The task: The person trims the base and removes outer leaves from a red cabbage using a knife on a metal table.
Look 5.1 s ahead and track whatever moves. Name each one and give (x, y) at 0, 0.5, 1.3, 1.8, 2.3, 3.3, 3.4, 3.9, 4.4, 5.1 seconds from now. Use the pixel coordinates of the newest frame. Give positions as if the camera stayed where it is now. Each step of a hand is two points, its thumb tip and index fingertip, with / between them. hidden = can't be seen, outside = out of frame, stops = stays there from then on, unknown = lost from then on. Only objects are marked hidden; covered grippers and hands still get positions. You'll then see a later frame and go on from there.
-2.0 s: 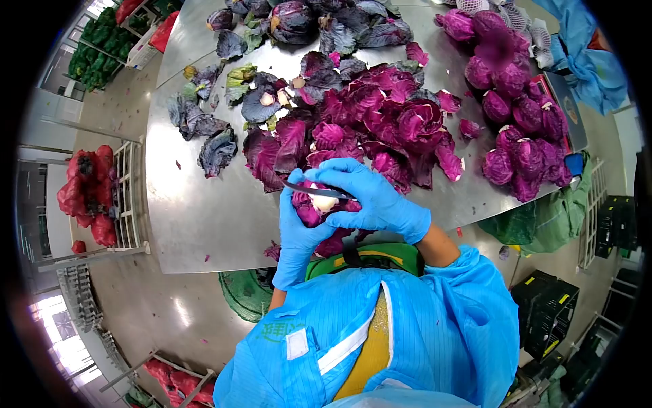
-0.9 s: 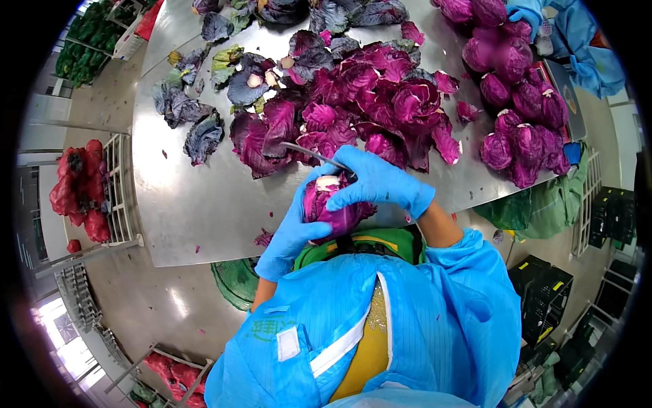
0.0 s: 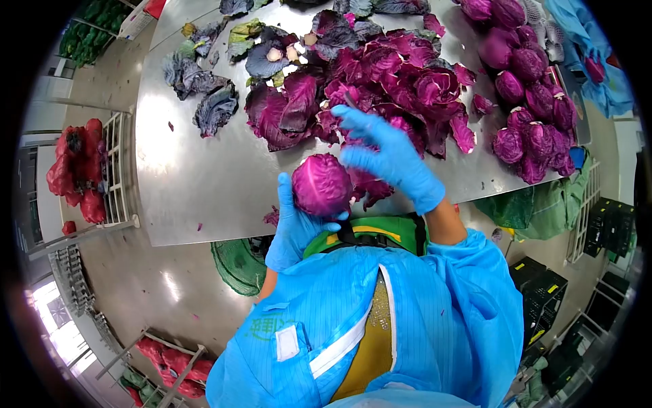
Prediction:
red cabbage head: (321, 186) (308, 188) (295, 172) (302, 173) (333, 181) (349, 165) (348, 163) (359, 162) (352, 164) (354, 167)
curved knife with wooden handle: (359, 112) (389, 122) (389, 122) (389, 122) (389, 122) (386, 127) (385, 127) (403, 125) (384, 139) (352, 133)
left hand: (273, 176)/(330, 175) (259, 165)/(274, 145) (251, 158)/(279, 145) (275, 181)/(272, 149) (310, 210)/(299, 166) (305, 165)/(350, 153) (305, 165)/(351, 150) (360, 183)/(337, 134) (361, 189)/(329, 135) (356, 188)/(333, 134)
right hand: (339, 159)/(340, 109) (330, 149)/(301, 153) (289, 208)/(307, 130) (302, 208)/(310, 128) (341, 209)/(332, 135) (391, 150)/(400, 126) (391, 148)/(398, 124) (403, 140)/(403, 128) (390, 157)/(384, 148) (359, 139)/(355, 133)

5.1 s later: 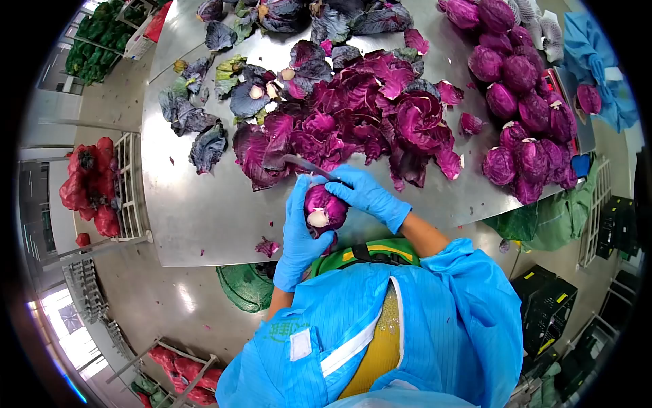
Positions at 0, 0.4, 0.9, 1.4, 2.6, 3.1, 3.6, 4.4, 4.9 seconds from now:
red cabbage head: (324, 208) (319, 206) (328, 212) (292, 212) (323, 202) (325, 200) (329, 207) (314, 217) (324, 211)
curved knife with wooden handle: (324, 173) (333, 184) (331, 188) (367, 186) (339, 203) (338, 196) (354, 168) (390, 125) (340, 212)
left hand: (328, 227)/(300, 180) (335, 223)/(297, 197) (344, 232)/(309, 187) (268, 211)/(304, 184) (339, 216)/(300, 183) (346, 214)/(303, 182) (347, 224)/(301, 186) (325, 232)/(296, 191) (341, 225)/(303, 188)
right hand: (328, 181)/(327, 173) (337, 197)/(336, 186) (341, 204)/(338, 192) (366, 201)/(361, 194) (344, 211)/(350, 209) (351, 200)/(355, 199) (338, 191)/(352, 179) (374, 147)/(387, 130) (340, 218)/(351, 216)

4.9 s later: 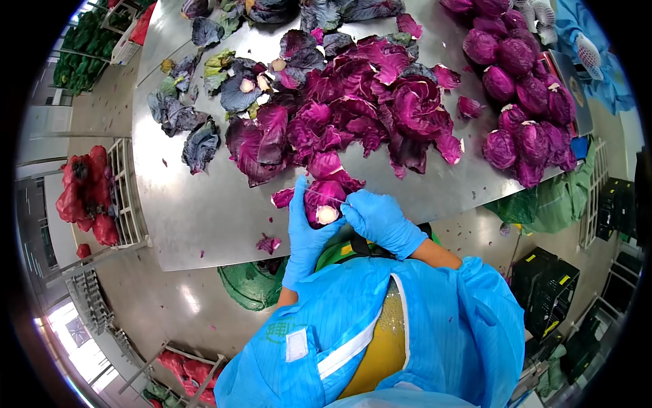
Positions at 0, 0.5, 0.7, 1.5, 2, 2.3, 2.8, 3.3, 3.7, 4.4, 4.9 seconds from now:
red cabbage head: (325, 203) (322, 198) (323, 198) (329, 202) (317, 203) (320, 195) (330, 189) (327, 185) (331, 195) stops
curved knife with wooden handle: (341, 203) (335, 199) (336, 197) (354, 160) (387, 130) (335, 184) (344, 176) (331, 180) (347, 167) (339, 161) (332, 172)
left hand: (343, 217)/(301, 181) (338, 217)/(303, 176) (336, 215)/(306, 175) (343, 219)/(304, 180) (331, 225)/(303, 177) (333, 208)/(309, 170) (337, 204)/(316, 167) (336, 205)/(317, 164) (338, 213)/(315, 171) (320, 193)/(313, 163) (338, 220)/(316, 165)
right hand: (342, 210)/(353, 207) (338, 208)/(348, 202) (337, 207)/(349, 201) (339, 187)/(351, 171) (358, 146)/(364, 138) (332, 201)/(331, 165) (342, 191)/(336, 161) (342, 189)/(331, 158) (353, 171)/(351, 149) (332, 191)/(334, 171) (339, 184)/(345, 179)

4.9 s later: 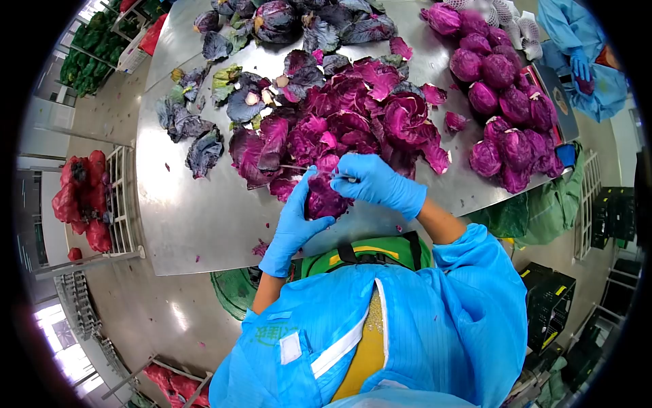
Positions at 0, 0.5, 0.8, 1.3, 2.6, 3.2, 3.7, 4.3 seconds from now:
red cabbage head: (325, 197) (319, 201) (318, 199) (319, 195) (301, 204) (301, 205) (309, 202) (313, 203)
curved knife with wooden handle: (328, 173) (339, 190) (330, 207) (339, 183) (318, 207) (315, 202) (316, 190) (359, 158)
left hand: (333, 221)/(313, 169) (329, 222)/(304, 175) (332, 219)/(306, 175) (333, 216)/(297, 175) (318, 220)/(282, 186) (316, 221)/(280, 188) (322, 219)/(290, 179) (325, 222)/(292, 180)
right hand: (334, 184)/(340, 180) (335, 210)/(333, 183) (340, 201)/(334, 187) (332, 211)/(336, 173) (322, 211)/(318, 185) (321, 208)/(319, 193) (314, 210)/(316, 174) (363, 165)/(368, 163)

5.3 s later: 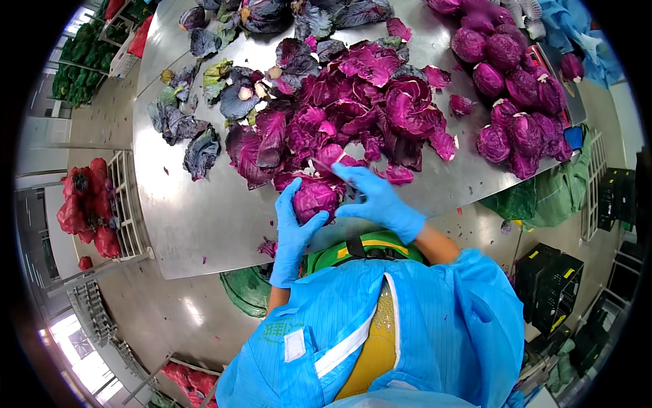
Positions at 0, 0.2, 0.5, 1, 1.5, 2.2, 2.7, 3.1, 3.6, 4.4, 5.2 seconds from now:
red cabbage head: (315, 201) (310, 199) (305, 204) (335, 188) (322, 187) (316, 194) (311, 203) (310, 201) (314, 200) (322, 199) (320, 196)
curved knife with wooden handle: (344, 182) (329, 183) (322, 186) (349, 161) (348, 171) (328, 187) (359, 157) (349, 183) (350, 210) (339, 200) (350, 168)
torn purple cabbage leaf: hidden hidden (279, 203) (259, 200) (217, 145) stops
left hand: (323, 214)/(293, 181) (316, 210)/(293, 184) (272, 205)/(276, 189) (223, 206)/(238, 169) (327, 208)/(305, 166) (335, 209)/(290, 173) (333, 223)/(289, 185) (331, 223)/(291, 185) (329, 229)/(298, 178) (333, 214)/(298, 175) (318, 209)/(305, 165)
right hand: (338, 215)/(337, 168) (322, 217)/(316, 178) (316, 219)/(316, 176) (363, 169)/(335, 171) (338, 213)/(340, 152) (326, 204)/(322, 168) (365, 174)/(355, 160) (338, 201)/(335, 161) (350, 205)/(335, 188) (323, 221)/(322, 165) (334, 186)/(333, 148)

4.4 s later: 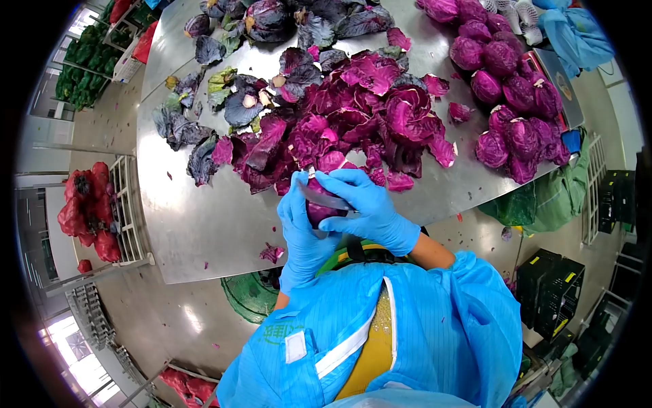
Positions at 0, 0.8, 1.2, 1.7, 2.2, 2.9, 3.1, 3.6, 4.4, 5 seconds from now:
red cabbage head: (325, 203) (323, 200) (318, 192) (318, 197) (326, 198) (326, 197) (320, 198) (315, 216) (329, 226) (329, 220)
curved knife with wooden handle: (341, 204) (352, 174) (346, 188) (339, 193) (358, 173) (386, 156) (385, 145) (349, 186) (328, 181) (337, 174)
left hand: (335, 219)/(301, 180) (321, 213)/(308, 171) (332, 207)/(297, 169) (332, 208)/(294, 172) (337, 211)/(307, 173) (331, 206)/(304, 179) (298, 202)/(305, 185) (299, 225)/(310, 181) (287, 210)/(328, 199) (302, 193)/(348, 195)
right hand: (325, 224)/(325, 170) (337, 191)/(336, 154) (336, 209)/(335, 185) (339, 197)/(328, 164) (344, 197)/(345, 194) (367, 175)/(369, 166) (377, 164)/(373, 150) (337, 217)/(334, 198) (330, 211)/(314, 181) (325, 185)/(338, 197)

